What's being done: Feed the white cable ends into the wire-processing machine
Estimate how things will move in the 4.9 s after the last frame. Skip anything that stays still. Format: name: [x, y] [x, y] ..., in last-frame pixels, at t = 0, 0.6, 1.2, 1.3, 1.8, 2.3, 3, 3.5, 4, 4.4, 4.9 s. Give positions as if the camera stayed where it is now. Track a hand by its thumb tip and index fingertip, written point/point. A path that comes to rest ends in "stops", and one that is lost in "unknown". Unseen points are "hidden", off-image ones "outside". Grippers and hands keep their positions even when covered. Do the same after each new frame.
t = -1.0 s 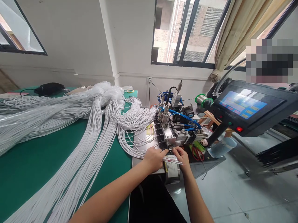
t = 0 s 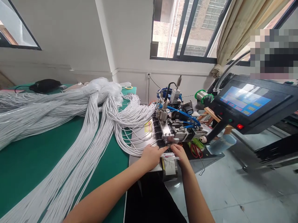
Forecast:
right hand: [170, 145]/[173, 151] [170, 146]/[173, 152] [175, 149]/[175, 155] [175, 150]/[174, 155] [170, 156]/[167, 156] [174, 149]/[173, 150] [174, 149]/[172, 148] [174, 150]/[171, 148] [173, 150]/[171, 148] [173, 147]/[171, 145] [173, 148]/[172, 149]

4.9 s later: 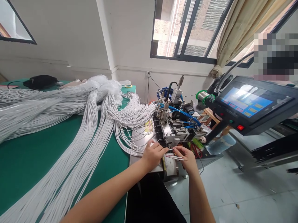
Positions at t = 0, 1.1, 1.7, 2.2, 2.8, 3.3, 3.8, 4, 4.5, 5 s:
right hand: [174, 148]/[172, 149] [171, 147]/[172, 151] [171, 147]/[172, 152] [171, 146]/[173, 152] [171, 146]/[173, 151] [171, 145]/[174, 151] [174, 148]/[175, 154] [176, 150]/[177, 156] [180, 156]/[178, 158] [177, 158]/[175, 155]

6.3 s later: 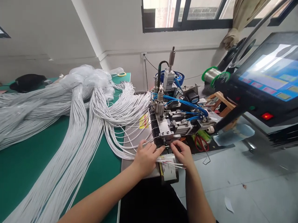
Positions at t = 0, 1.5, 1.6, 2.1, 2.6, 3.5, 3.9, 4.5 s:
bunch of white cables: [126, 155] [130, 146] [130, 146] [130, 147] [131, 147] [133, 145] stops
white cable: [167, 146] [165, 144] [165, 144] [165, 144] [154, 138] stops
white cable: hidden hidden hidden hidden hidden [164, 155] [164, 155] [166, 146]
left hand: [153, 156]/[164, 147] [155, 151]/[162, 148] [155, 150]/[162, 148] [155, 151]/[162, 148] [157, 152]/[163, 146] [160, 155]/[166, 149] [161, 157]/[166, 150] [157, 152]/[164, 145]
right hand: [172, 145]/[172, 149] [175, 145]/[175, 152] [175, 144]/[176, 152] [176, 144]/[177, 152] [179, 149]/[179, 156] [168, 163]/[166, 158] [165, 161]/[163, 158] [169, 150]/[168, 151]

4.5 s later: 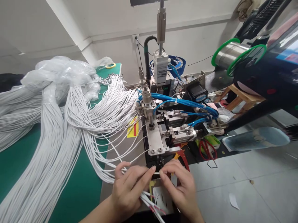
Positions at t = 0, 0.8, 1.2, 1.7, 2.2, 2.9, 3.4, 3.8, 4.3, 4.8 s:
bunch of white cables: [106, 173] [104, 178] [104, 177] [106, 179] [107, 178] [110, 177] [108, 178] [107, 180] [108, 179] [105, 179]
white cable: [157, 173] [159, 172] [159, 172] [162, 168] [162, 165] [160, 165] [159, 165] [141, 158] stops
white cable: hidden hidden hidden hidden hidden hidden hidden hidden [151, 192] [158, 175]
left hand: [146, 177]/[154, 168] [144, 176]/[153, 173] [146, 174]/[152, 176] [143, 175]/[158, 169] [145, 175]/[159, 166] [145, 176]/[163, 164] [148, 179]/[156, 169] [146, 172]/[154, 161] [152, 186]/[158, 173] [147, 177]/[156, 169]
right hand: [162, 174]/[161, 177] [168, 168]/[163, 168] [169, 169]/[162, 168] [169, 165]/[168, 166] [167, 160]/[167, 167] [165, 159]/[167, 167] [169, 161]/[170, 169] [177, 164]/[177, 173] [156, 195]/[148, 190] [167, 176]/[165, 180]

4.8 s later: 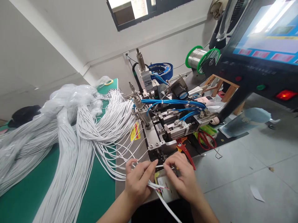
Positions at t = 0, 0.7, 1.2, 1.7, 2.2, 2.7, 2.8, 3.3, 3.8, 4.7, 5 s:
white cable: [160, 166] [161, 165] [161, 165] [161, 163] [162, 158] [163, 158] [163, 158] [164, 159] [164, 158] [146, 156] hidden
left hand: [151, 169]/[157, 161] [152, 167]/[156, 168] [151, 166]/[155, 169] [150, 167]/[156, 165] [149, 168]/[159, 159] [148, 171]/[160, 158] [148, 171]/[160, 158] [149, 170]/[160, 161] [148, 170]/[161, 158] [148, 171]/[156, 159] [149, 171]/[157, 161]
right hand: [166, 165]/[166, 169] [168, 159]/[165, 162] [168, 160]/[163, 162] [169, 160]/[165, 161] [168, 155]/[169, 159] [166, 154]/[169, 160] [166, 154]/[169, 160] [168, 155]/[171, 161] [167, 156]/[169, 161] [172, 158]/[174, 165] [169, 185]/[170, 184]

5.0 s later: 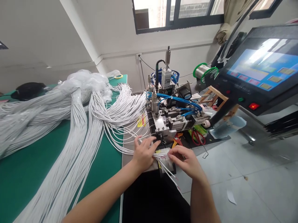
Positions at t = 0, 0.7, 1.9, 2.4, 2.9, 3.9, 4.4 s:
white cable: [162, 154] [164, 144] [165, 142] [162, 142] hidden hidden hidden
white cable: hidden hidden hidden hidden [160, 154] [165, 142] [163, 141]
right hand: [169, 155]/[169, 157] [171, 141]/[168, 140] [167, 139]/[169, 145] [172, 141]/[173, 146] [167, 152]/[165, 155] [169, 139]/[170, 143] [168, 139]/[169, 144]

